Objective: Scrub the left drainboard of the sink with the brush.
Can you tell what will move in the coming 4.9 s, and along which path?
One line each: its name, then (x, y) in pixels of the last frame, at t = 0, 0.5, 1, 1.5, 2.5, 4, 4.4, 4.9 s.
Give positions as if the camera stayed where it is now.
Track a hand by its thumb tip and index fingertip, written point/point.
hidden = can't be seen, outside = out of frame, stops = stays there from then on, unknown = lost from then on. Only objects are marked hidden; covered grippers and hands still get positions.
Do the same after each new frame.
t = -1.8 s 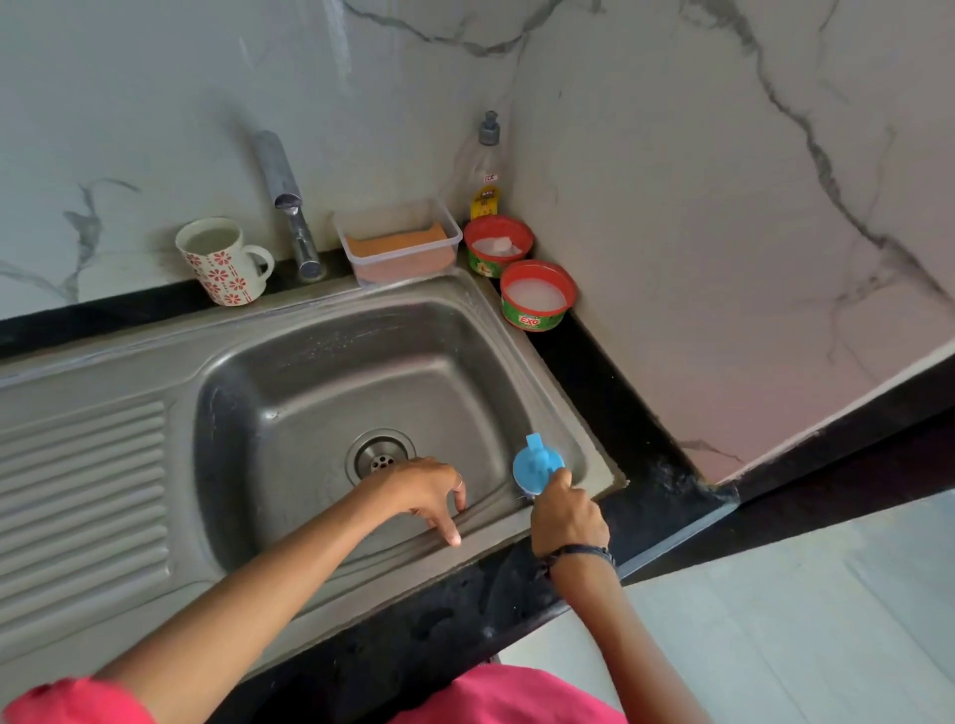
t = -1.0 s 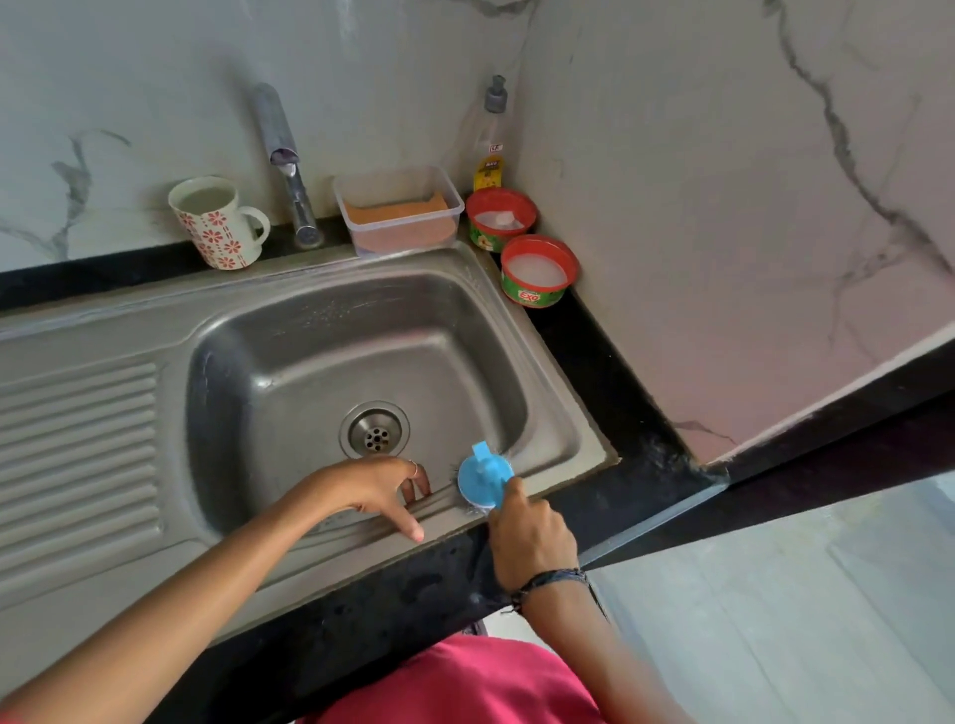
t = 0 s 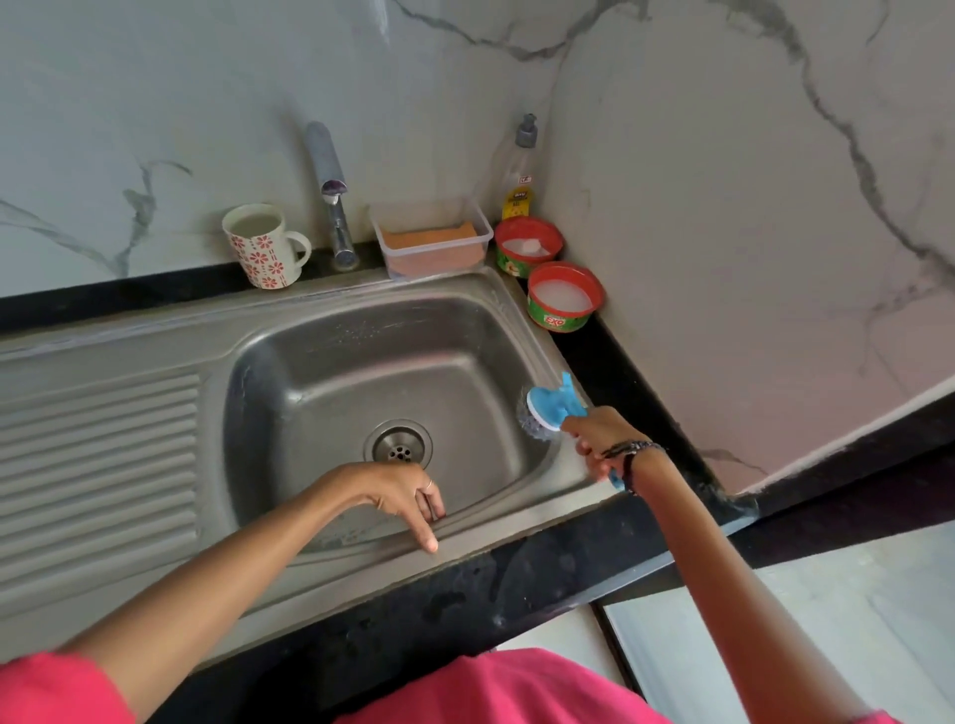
blue dish brush: (558, 409) (576, 246) (536, 232) (525, 233) (482, 442) (324, 570) (443, 519) (278, 556)
left hand: (435, 548)/(442, 515) (485, 344)/(491, 336) (518, 272)/(520, 253) (513, 289)/(507, 255) (401, 556)/(406, 499) (284, 662)/(299, 619) (163, 715)/(182, 662) (85, 716)/(109, 684)
right hand: (565, 430)/(566, 438) (581, 255)/(582, 270) (536, 222)/(548, 232) (526, 226)/(537, 230) (497, 442)/(518, 468) (335, 544)/(379, 559) (437, 512)/(475, 511) (296, 538)/(330, 520)

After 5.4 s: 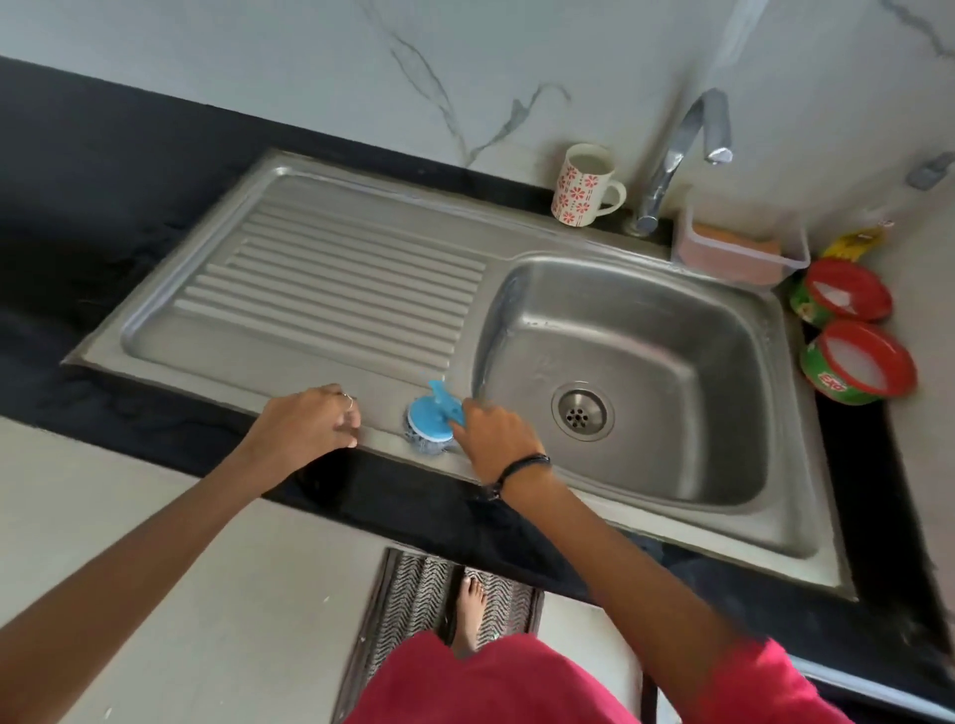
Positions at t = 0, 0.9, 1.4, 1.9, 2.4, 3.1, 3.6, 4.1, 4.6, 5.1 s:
blue dish brush: (436, 417) (458, 428) (458, 446) (364, 411) (299, 387) (230, 370) (179, 345) (117, 308) (116, 290) (173, 238)
left hand: (357, 433)/(357, 422) (348, 435)/(334, 408) (351, 435)/(337, 407) (244, 409)/(241, 331) (159, 390)/(119, 299) (141, 390)/(91, 313) (121, 396)/(72, 318) (95, 377)/(100, 287) (74, 365)/(109, 264) (108, 330)/(149, 249)
right hand: (455, 416)/(473, 410) (481, 431)/(485, 413) (470, 518)/(494, 482) (364, 470)/(382, 441) (306, 384)/(326, 380) (243, 371)/(260, 366) (189, 341)/(210, 342) (133, 313)/(156, 317) (120, 295)/(146, 296) (178, 247)/(199, 255)

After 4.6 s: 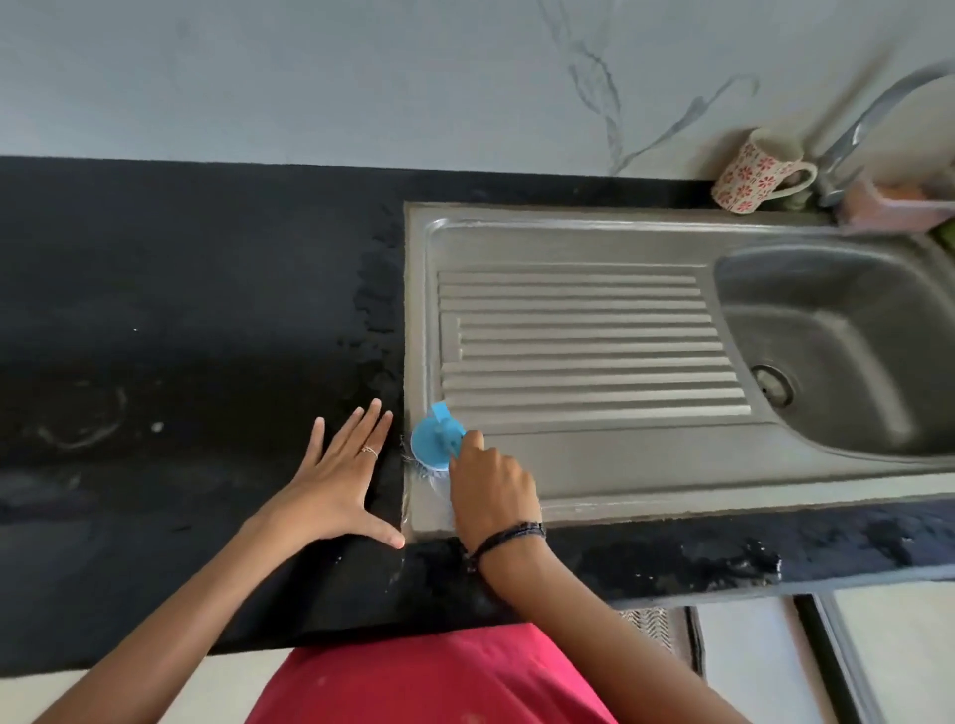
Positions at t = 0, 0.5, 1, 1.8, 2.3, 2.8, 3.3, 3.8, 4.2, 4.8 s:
blue dish brush: (440, 439) (437, 351) (438, 340) (435, 234) (426, 248) (436, 220) (448, 227) (650, 233) (560, 234) (634, 237)
left hand: (407, 541)/(377, 405) (416, 486)/(396, 371) (412, 425)/(377, 327) (419, 336)/(389, 266) (417, 328)/(407, 269) (416, 327)/(405, 268) (410, 327)/(400, 278) (548, 345)/(503, 280) (625, 356)/(556, 302) (669, 342)/(606, 289)
right hand: (462, 445)/(468, 433) (462, 362)/(469, 362) (460, 355)/(467, 353) (453, 236)/(461, 245) (448, 253)/(452, 257) (446, 230)/(460, 228) (441, 233)/(443, 242) (647, 233)/(648, 251) (575, 232)/(570, 247) (637, 238)/(633, 252)

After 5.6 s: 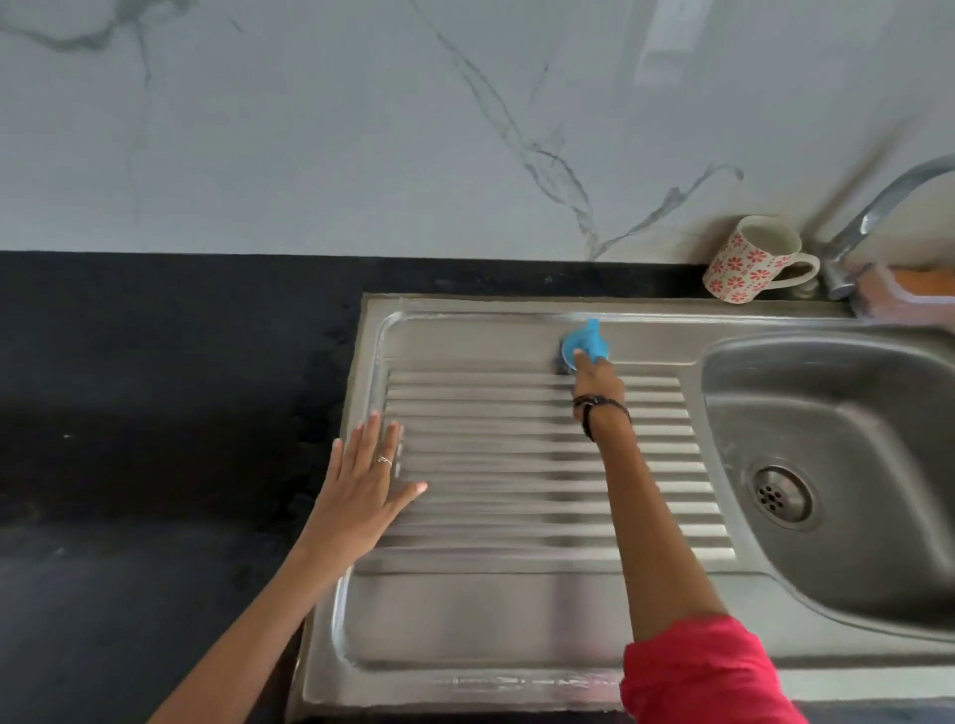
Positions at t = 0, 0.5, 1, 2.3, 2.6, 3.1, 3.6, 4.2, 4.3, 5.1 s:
blue dish brush: (585, 348) (385, 383) (531, 364) (642, 382) (580, 379) (714, 387) (706, 370) (592, 410) (653, 404) outside
left hand: (425, 488)/(392, 415) (380, 485)/(345, 419) (380, 483)/(345, 422) (515, 542)/(507, 480) (549, 558)/(543, 517) (567, 580)/(561, 520) (586, 541)/(584, 480) (585, 544)/(580, 481) (585, 545)/(580, 484) (883, 445)/(881, 420)
right hand: (579, 351)/(582, 364) (386, 392)/(394, 408) (525, 368)/(538, 382) (637, 392)/(644, 398) (565, 386)/(566, 392) (711, 390)/(708, 404) (704, 370)/(698, 384) (593, 419)/(590, 425) (654, 410)/(650, 421) outside

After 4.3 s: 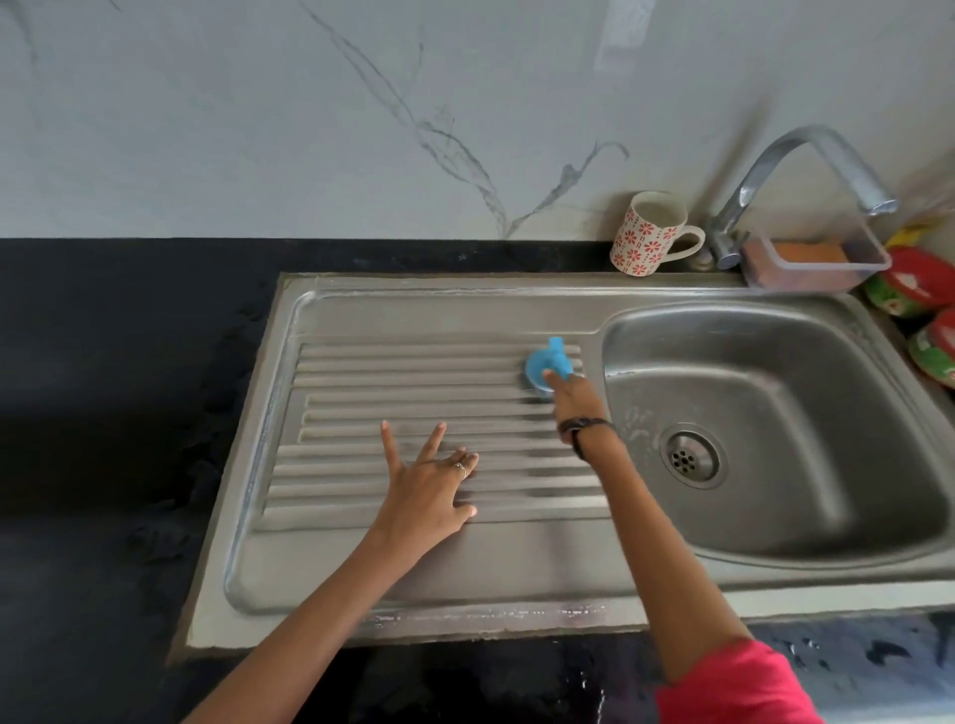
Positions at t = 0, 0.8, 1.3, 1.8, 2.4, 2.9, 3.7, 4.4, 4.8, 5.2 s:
blue dish brush: (549, 366) (875, 354) outside (921, 266) (891, 314) (604, 382) (507, 398) (297, 462) (287, 419) (492, 429)
left hand: (476, 495)/(476, 441) (746, 393)/(750, 372) (943, 316)/(925, 306) (931, 326)/(912, 298) (789, 398)/(787, 344) (484, 506)/(472, 458) (352, 525)/(349, 475) (303, 573)/(319, 572) (311, 578)/(310, 535) (360, 580)/(364, 512)
right hand: (546, 370)/(550, 383) (894, 356)/(891, 376) outside (938, 264)/(938, 265) (914, 335)/(901, 318) (617, 388)/(625, 406) (517, 405)/(525, 399) (315, 475)/(311, 454) (311, 428)/(315, 410) (506, 443)/(513, 422)

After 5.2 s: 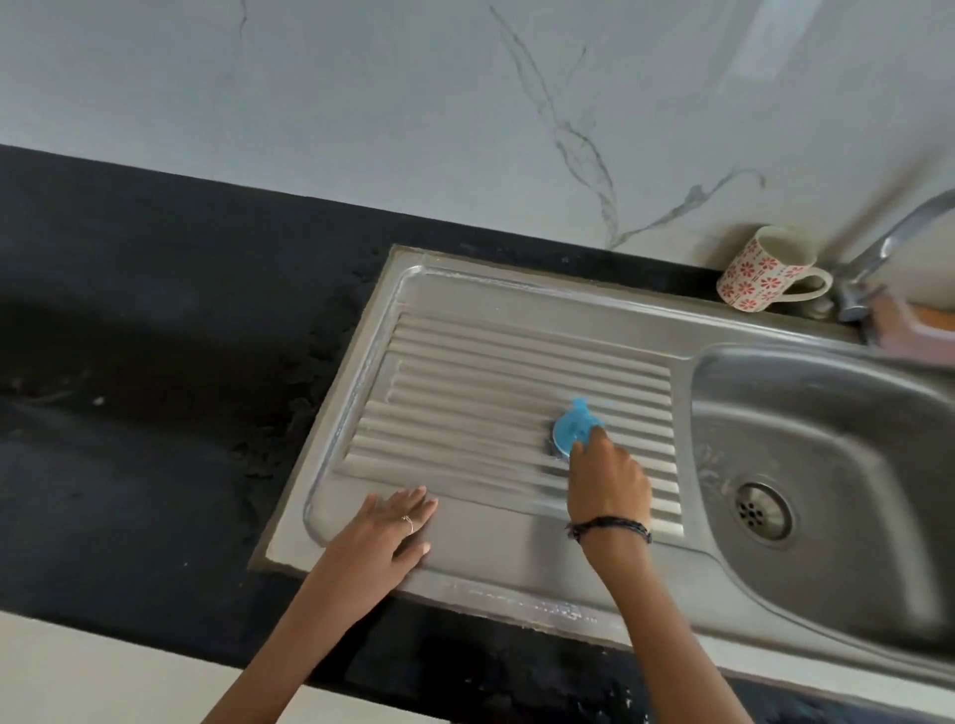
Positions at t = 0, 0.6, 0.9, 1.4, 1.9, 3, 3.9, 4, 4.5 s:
blue dish brush: (577, 430) (604, 394) (593, 430) (693, 470) (699, 501) (371, 460) (444, 534) (477, 521) (415, 535)
left hand: (433, 540)/(438, 480) (444, 542)/(449, 504) (489, 545)/(500, 493) (491, 536)/(506, 493) (490, 539)/(507, 495) (374, 600)/(323, 523) (362, 599)/(295, 586) (365, 604)/(299, 590) (371, 599)/(331, 563)
right hand: (591, 446)/(598, 428) (627, 407)/(632, 403) (624, 441)/(623, 434) (714, 477)/(714, 477) (724, 508)/(720, 509) (397, 468)/(395, 455) (454, 531)/(446, 506) (494, 516)/(488, 502) (429, 537)/(420, 500)

